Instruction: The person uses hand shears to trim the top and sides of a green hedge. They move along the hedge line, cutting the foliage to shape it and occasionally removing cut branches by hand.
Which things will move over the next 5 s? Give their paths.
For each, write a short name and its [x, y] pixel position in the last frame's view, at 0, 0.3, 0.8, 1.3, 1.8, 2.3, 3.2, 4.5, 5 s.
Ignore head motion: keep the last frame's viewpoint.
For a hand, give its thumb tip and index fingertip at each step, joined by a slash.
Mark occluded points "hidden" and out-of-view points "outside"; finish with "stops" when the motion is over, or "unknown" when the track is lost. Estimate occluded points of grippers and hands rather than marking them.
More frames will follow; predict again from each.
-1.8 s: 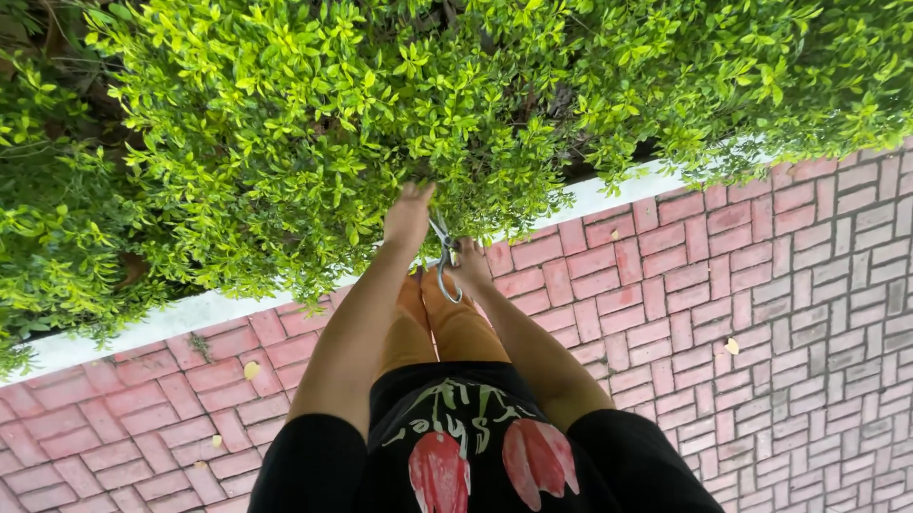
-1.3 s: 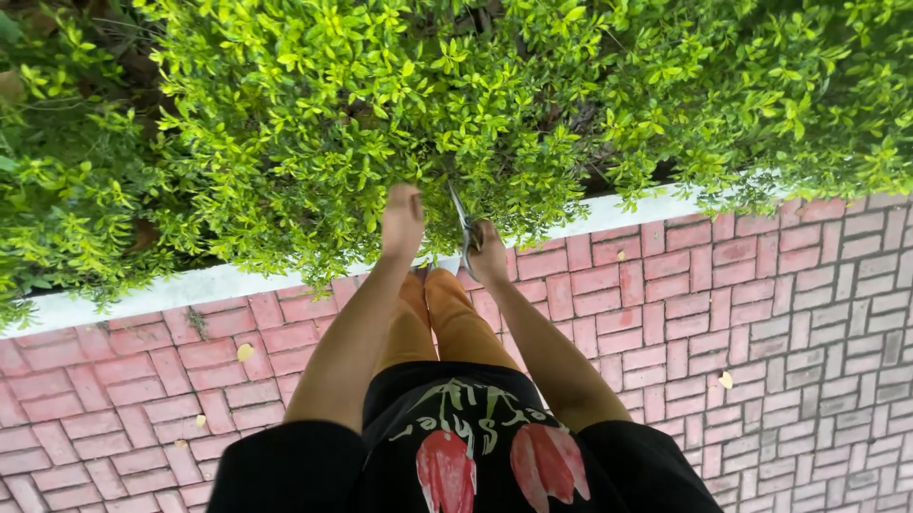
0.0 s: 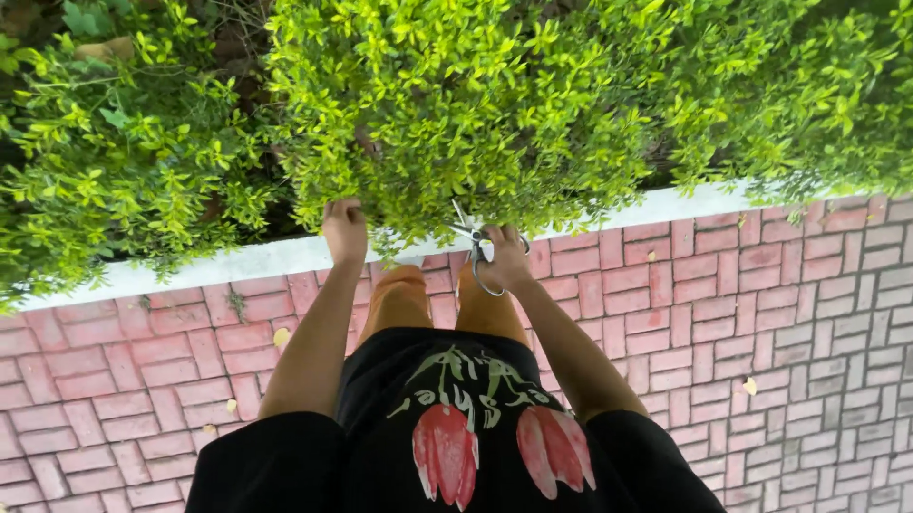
metal hand shears with loop handles: [478, 237] [469, 215] [482, 220] [473, 267] [457, 267] [464, 261] [402, 322] [422, 321] [475, 289]
left hand: [351, 209]/[356, 202] [411, 193]/[412, 180] [423, 183]/[422, 180] [438, 250]/[448, 240] [387, 233]/[384, 233] [384, 233]/[385, 227] [363, 315]/[361, 313] [212, 189]/[203, 175] [328, 198]/[328, 191]
right hand: [479, 260]/[485, 229] [471, 238]/[478, 207] [488, 238]/[490, 214] [473, 281]/[480, 267] [464, 280]/[468, 261] [474, 273]/[474, 253] [400, 334]/[397, 315] [416, 335]/[407, 320] [467, 296]/[471, 269]

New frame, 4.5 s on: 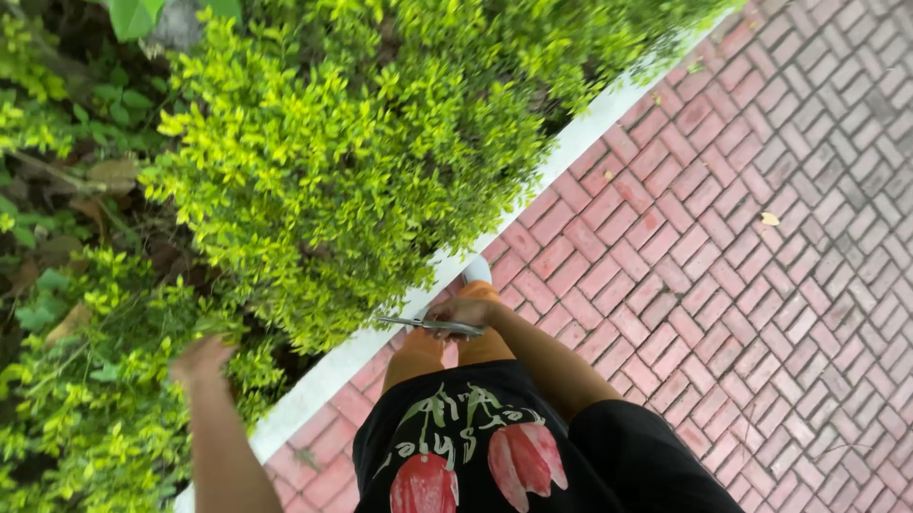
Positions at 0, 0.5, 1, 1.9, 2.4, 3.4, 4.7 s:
metal hand shears with loop handles: [435, 325] [448, 272] [462, 251] [559, 164] [531, 147] [578, 131] [521, 113]
left hand: [225, 342]/[214, 337] [302, 287]/[299, 282] [375, 290]/[369, 283] [414, 227]/[415, 219] [480, 139]/[481, 121] [498, 125]/[498, 125] [472, 129]/[449, 121]
right hand: [436, 339]/[425, 332] [444, 283]/[434, 259] [474, 271]/[457, 248] [556, 195]/[564, 160] [533, 173]/[537, 136] [585, 152]/[586, 123] [538, 125]/[526, 95]

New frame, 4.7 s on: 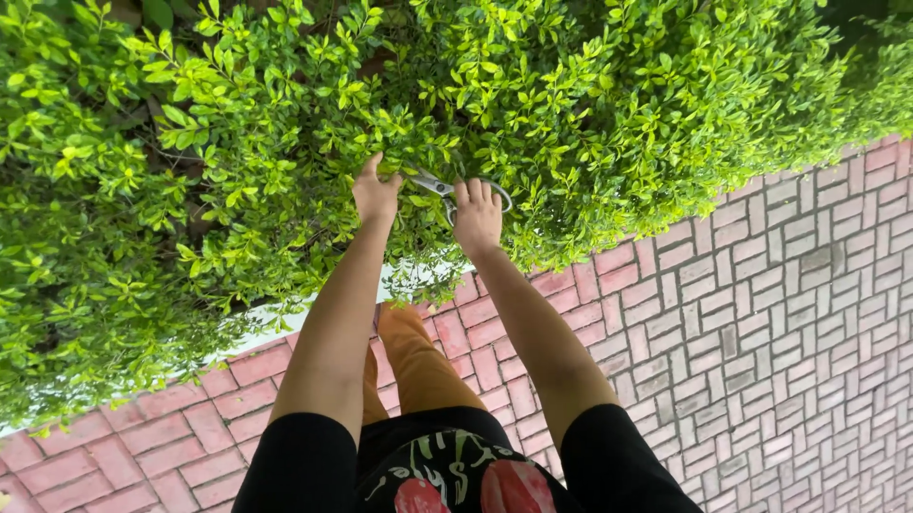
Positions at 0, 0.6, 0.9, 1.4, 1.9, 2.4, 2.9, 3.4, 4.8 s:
metal hand shears with loop handles: [447, 191] [475, 226] [472, 233] [468, 227] [449, 186] [430, 192] [390, 277] [465, 293] [451, 301]
left hand: [397, 175]/[377, 154] [407, 205]/[407, 187] [428, 204]/[425, 199] [430, 192]/[423, 190] [403, 195]/[397, 193] [348, 193]/[350, 187] [348, 285]/[338, 268] [368, 322]/[366, 314] [428, 306]/[428, 305]
right hand: [457, 211]/[460, 178] [488, 249]/[489, 219] [483, 250]/[486, 223] [465, 241]/[474, 222] [451, 210]/[458, 188] [446, 210]/[438, 184] [410, 298]/[396, 267] [481, 309]/[472, 282] [474, 304]/[454, 293]

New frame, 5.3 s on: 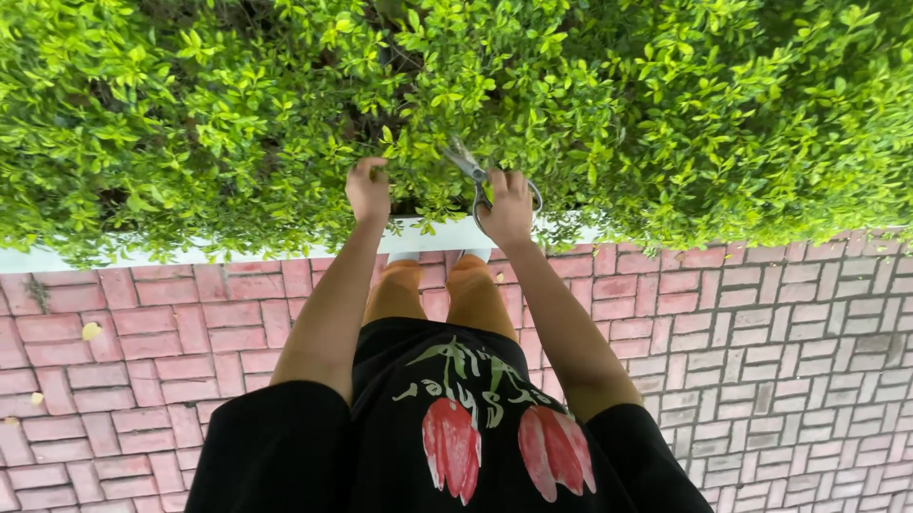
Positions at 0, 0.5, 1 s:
metal hand shears with loop handles: [479, 177] [455, 184] [501, 188]
left hand: [379, 171]/[378, 163] [413, 150]/[409, 147] [431, 151]/[433, 146]
right hand: [484, 204]/[490, 170] [459, 210]/[465, 176] [513, 217]/[515, 185]

